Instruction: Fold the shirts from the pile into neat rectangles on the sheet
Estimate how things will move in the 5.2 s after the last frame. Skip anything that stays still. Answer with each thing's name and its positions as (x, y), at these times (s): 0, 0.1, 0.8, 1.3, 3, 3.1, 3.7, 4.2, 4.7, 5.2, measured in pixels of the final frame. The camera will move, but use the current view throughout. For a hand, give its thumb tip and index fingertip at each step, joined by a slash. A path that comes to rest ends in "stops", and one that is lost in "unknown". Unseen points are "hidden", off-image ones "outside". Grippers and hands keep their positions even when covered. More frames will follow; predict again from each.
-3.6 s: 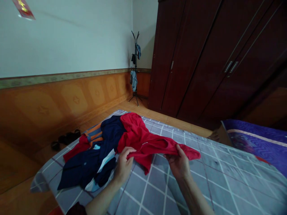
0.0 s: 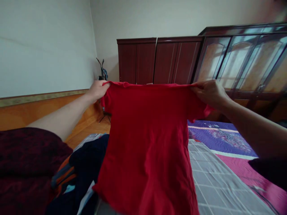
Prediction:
red cartoon T-shirt: (149, 143) (151, 109) (147, 184) (145, 181) (146, 164) (145, 163) (146, 163) (146, 162) (144, 167) (145, 165)
left hand: (109, 83)/(112, 87) (105, 69)/(108, 72) outside (107, 185)/(111, 185) (122, 137)/(122, 136) (123, 137)/(122, 138) (124, 139)/(123, 140) (123, 136)/(122, 139) (121, 136)/(119, 138) (122, 136)/(120, 135)
right hand: (193, 87)/(192, 86) (204, 72)/(207, 74) unknown

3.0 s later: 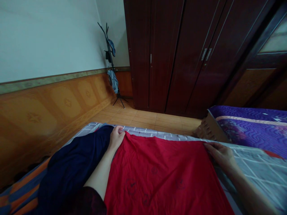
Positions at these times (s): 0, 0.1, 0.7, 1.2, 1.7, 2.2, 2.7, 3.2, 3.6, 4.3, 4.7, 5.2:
red cartoon T-shirt: (159, 182) (159, 182) (161, 182) (160, 183) (156, 190) (158, 191) (157, 191) (158, 190) (157, 184) (161, 202) (161, 211) (159, 211)
left hand: (124, 132)/(125, 130) (126, 132)/(125, 134) (127, 135)/(126, 137) (125, 132)/(124, 134) (123, 131)/(122, 132) (124, 131)/(122, 129) (126, 135)/(125, 131) (125, 132)/(124, 132) (123, 126)/(123, 125) (120, 145)/(120, 140) (114, 172)/(112, 175) (104, 177)/(97, 188)

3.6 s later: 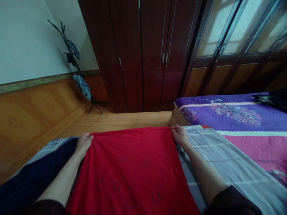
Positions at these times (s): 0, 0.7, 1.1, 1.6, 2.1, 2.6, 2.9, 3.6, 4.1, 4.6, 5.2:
red cartoon T-shirt: (130, 179) (134, 193) (133, 201) (132, 202) (131, 205) (134, 196) (135, 186) stops
left hand: (92, 134)/(92, 134) (90, 156)/(90, 150) (82, 186)/(80, 191) (68, 197)/(59, 213) (73, 194)/(75, 192) (121, 145)/(117, 137) (114, 144)/(110, 137) (109, 144)/(103, 138) unknown
right hand: (172, 129)/(171, 129) (172, 131)/(170, 130) (158, 136)/(159, 134) (157, 137)/(157, 134) (158, 137)/(158, 134) (148, 145)/(150, 135) (145, 146)/(147, 137) (154, 140)/(160, 131) (170, 129)/(172, 133) (170, 130)/(170, 135) (168, 130)/(170, 132)

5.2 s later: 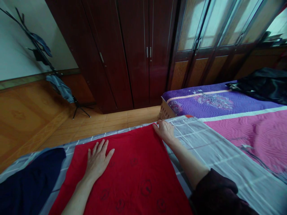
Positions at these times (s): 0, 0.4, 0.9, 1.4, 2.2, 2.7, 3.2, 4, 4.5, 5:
red cartoon T-shirt: (126, 188) (126, 188) (125, 189) (127, 189) (127, 185) (129, 190) (120, 206) outside (119, 206) (118, 188)
left hand: (111, 150)/(107, 141) (111, 150)/(107, 141) (113, 151)/(110, 141) (113, 151)/(109, 140) (90, 148)/(82, 143) (88, 167)/(83, 154) outside unknown
right hand: (155, 125)/(157, 126) (154, 126)/(157, 127) (159, 124)/(159, 127) (136, 141)/(145, 129) (142, 138)/(149, 126) (142, 137)/(144, 128) (130, 147)/(133, 134) (53, 201)/(66, 173) (66, 190)/(71, 176) (61, 174)/(67, 161)

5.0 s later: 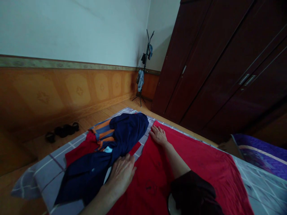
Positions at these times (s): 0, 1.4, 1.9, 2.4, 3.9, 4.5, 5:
red cartoon T-shirt: (188, 170) (193, 199) (201, 213) (204, 213) (177, 183) (175, 180) (177, 181)
left hand: (132, 165)/(133, 164) outside outside unknown
right hand: (150, 132)/(151, 127) outside unknown

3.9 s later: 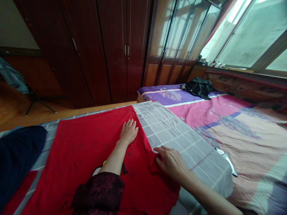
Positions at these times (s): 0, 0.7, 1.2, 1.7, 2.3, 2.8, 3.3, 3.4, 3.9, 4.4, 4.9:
right hand: (159, 158)/(154, 153) (168, 145)/(161, 144) (144, 130)/(142, 130) (145, 129)/(145, 130) (143, 126)/(141, 126) (139, 124)/(141, 121) (140, 121)/(140, 120) (139, 121)/(140, 121) (138, 119)/(141, 118) (131, 116)/(130, 113) (128, 111)/(130, 106)

